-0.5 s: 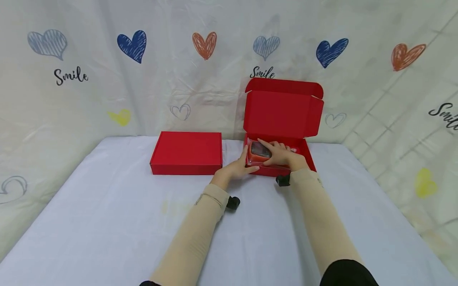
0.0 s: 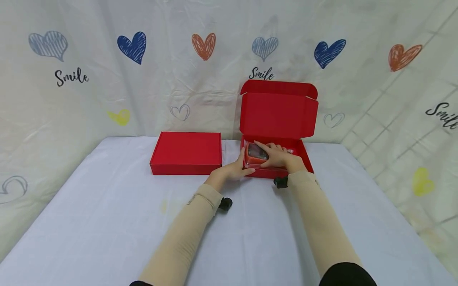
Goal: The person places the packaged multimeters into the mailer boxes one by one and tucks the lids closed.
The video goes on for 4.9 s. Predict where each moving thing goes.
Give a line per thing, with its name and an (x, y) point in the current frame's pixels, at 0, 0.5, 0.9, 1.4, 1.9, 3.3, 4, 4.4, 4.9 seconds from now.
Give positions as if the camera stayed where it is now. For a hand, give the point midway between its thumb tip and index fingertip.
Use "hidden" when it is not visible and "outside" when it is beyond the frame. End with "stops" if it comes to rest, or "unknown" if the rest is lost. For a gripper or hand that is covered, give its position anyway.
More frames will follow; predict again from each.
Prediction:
left hand: (255, 158) (253, 160) (253, 161) (253, 155) (245, 138) (246, 124) (250, 126) (250, 118) (250, 119)
right hand: (266, 155) (264, 156) (264, 156) (266, 157) (274, 151) (321, 124) stops

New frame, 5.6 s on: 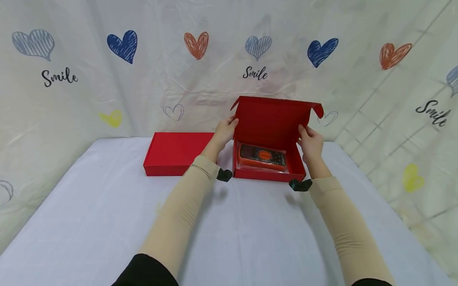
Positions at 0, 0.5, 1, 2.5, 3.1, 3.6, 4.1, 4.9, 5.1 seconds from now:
red mailer box: (270, 141) (269, 142) (268, 144) (267, 146) (265, 149) stops
left hand: (244, 116) (244, 116) (243, 120) (242, 119) (240, 124) (239, 129) (239, 133) stops
right hand: (309, 123) (306, 123) (306, 127) (310, 129) (310, 134) (309, 138) (306, 141) (306, 144) (304, 144)

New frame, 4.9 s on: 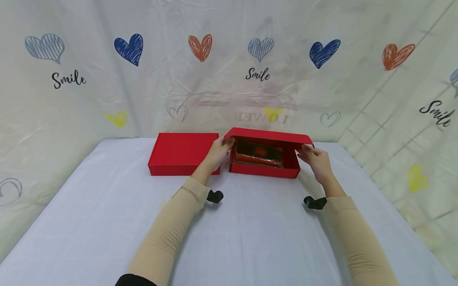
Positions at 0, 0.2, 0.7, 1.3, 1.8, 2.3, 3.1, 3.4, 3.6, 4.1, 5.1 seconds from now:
left hand: (240, 136) (240, 136) (242, 131) (240, 123) (243, 126) (242, 131) (244, 140) (246, 141) (248, 140) (252, 140) (253, 147)
right hand: (308, 145) (306, 145) (311, 140) (315, 133) (310, 133) (311, 138) (311, 146) (312, 147) (314, 146) (317, 147) (315, 151)

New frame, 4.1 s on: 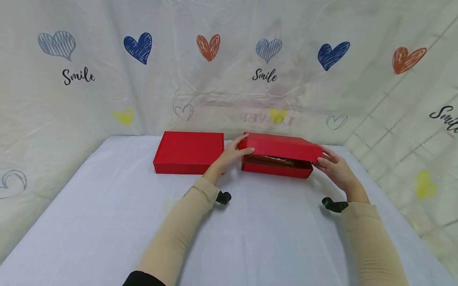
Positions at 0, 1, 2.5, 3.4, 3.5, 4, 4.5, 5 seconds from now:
left hand: (258, 141) (258, 148) (260, 152) (259, 156) (259, 157) (258, 158) stops
right hand: (323, 150) (321, 154) (309, 157) (304, 160) stops

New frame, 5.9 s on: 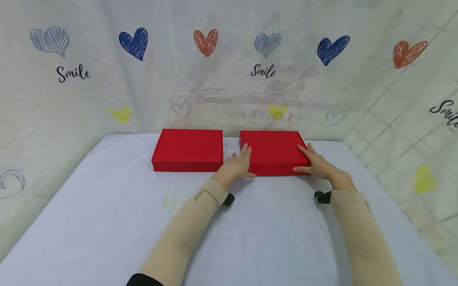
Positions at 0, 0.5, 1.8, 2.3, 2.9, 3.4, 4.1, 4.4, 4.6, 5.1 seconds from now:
right hand: (303, 157) (305, 157) (320, 168) (322, 170) (323, 170) (323, 172) (316, 160) (308, 159) (307, 160) (308, 163)

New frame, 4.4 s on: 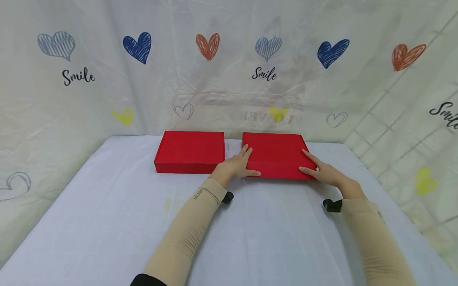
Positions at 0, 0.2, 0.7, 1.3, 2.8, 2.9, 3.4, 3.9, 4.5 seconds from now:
left hand: (262, 161) (261, 160) (259, 165) (252, 164) (251, 168) (251, 168) (252, 170) (253, 164) (263, 156)

